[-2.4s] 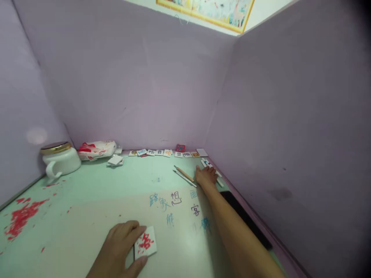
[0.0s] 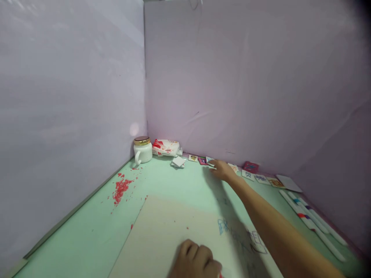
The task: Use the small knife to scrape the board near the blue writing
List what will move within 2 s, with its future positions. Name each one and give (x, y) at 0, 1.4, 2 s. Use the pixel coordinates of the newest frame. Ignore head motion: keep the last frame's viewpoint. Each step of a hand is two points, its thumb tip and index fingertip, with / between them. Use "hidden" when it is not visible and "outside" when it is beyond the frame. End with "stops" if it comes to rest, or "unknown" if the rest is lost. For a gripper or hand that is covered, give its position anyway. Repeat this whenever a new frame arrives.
wooden-handled carving tool: hidden (254, 196) (264, 201)
right hand: (208, 167)/(208, 163) (257, 202)/(261, 200) (266, 204)/(269, 202)

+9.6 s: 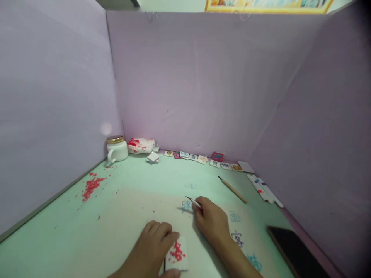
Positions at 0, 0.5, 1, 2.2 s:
small white craft knife: (197, 204) (216, 211) hidden (204, 208)
red and white tissue pack: (141, 145) (141, 145) (141, 145) (151, 108)
left hand: (175, 270)/(180, 238) (185, 276)/(180, 239) (165, 228)/(165, 207) (146, 115)/(144, 113)

